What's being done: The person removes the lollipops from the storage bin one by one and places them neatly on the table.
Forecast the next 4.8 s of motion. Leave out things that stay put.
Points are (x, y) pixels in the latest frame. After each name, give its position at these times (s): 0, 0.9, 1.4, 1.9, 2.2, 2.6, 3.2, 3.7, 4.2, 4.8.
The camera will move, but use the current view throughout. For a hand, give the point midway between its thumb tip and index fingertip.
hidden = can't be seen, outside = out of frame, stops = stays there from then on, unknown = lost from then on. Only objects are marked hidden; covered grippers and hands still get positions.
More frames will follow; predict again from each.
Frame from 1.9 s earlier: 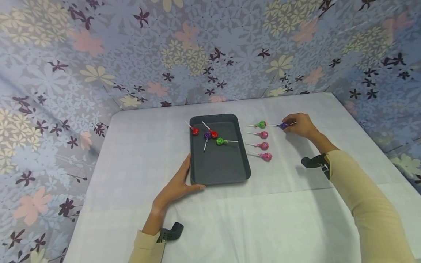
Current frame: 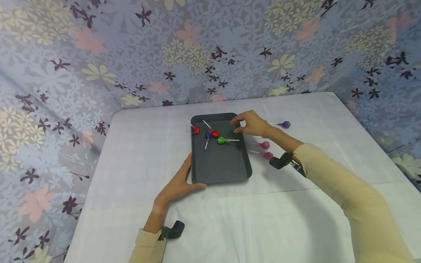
purple lollipop: (209, 136) (208, 136) (208, 140) (207, 140) (209, 135) (225, 126) (256, 125) (276, 128) (289, 135) (287, 138)
right hand: (238, 128) (214, 133) (214, 138) (213, 140) (216, 135) (231, 127) (262, 125) (281, 129) (293, 135) (292, 138)

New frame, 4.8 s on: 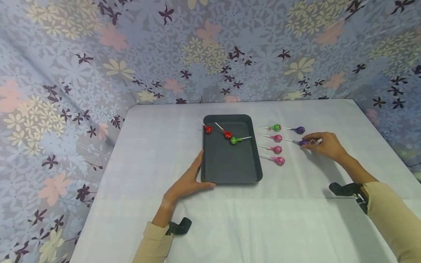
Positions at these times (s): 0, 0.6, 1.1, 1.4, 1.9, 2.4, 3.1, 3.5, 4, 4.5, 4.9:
right hand: (306, 143) (307, 144) (306, 143) (304, 140) (304, 138) (305, 139) (294, 132) (264, 129) (238, 132) (230, 136) (230, 136)

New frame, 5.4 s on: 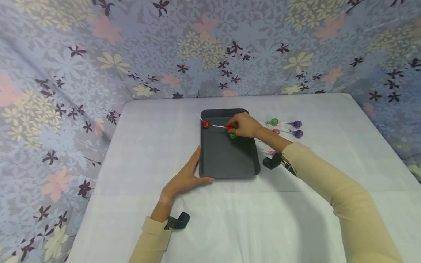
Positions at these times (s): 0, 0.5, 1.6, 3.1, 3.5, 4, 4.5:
red lollipop: (228, 127) (246, 125) (295, 141) (298, 146) stops
right hand: (232, 130) (250, 128) (299, 142) (302, 146) stops

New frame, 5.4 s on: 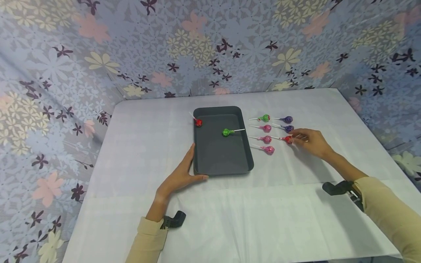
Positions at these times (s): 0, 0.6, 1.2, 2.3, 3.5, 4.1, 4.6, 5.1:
red lollipop: (198, 122) (198, 122) (198, 122) (198, 121) (209, 125) (220, 131) (239, 131) (267, 138)
right hand: (294, 137) (279, 125) (228, 118) (203, 124) (213, 126) (225, 132) (244, 132) (271, 139)

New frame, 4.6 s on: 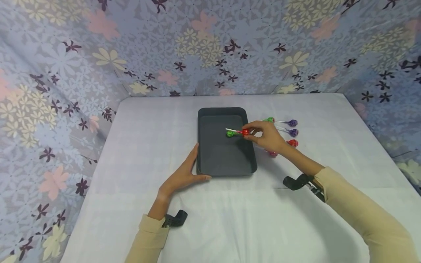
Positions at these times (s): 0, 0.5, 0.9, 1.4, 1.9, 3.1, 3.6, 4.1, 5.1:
red lollipop: (244, 132) (272, 140) (290, 146) (296, 153) stops
right hand: (249, 133) (276, 142) (294, 147) (301, 154) (300, 155) (301, 153) (301, 153) (302, 146) (240, 132)

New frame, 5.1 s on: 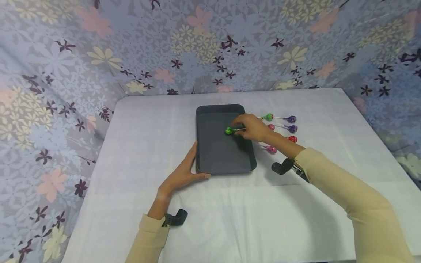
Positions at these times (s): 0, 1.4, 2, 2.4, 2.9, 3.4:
green lollipop: (230, 131) (230, 128) (265, 129) (279, 138) (291, 151) (295, 162)
right hand: (238, 130) (232, 130) (264, 130) (282, 138) (295, 150) (302, 162)

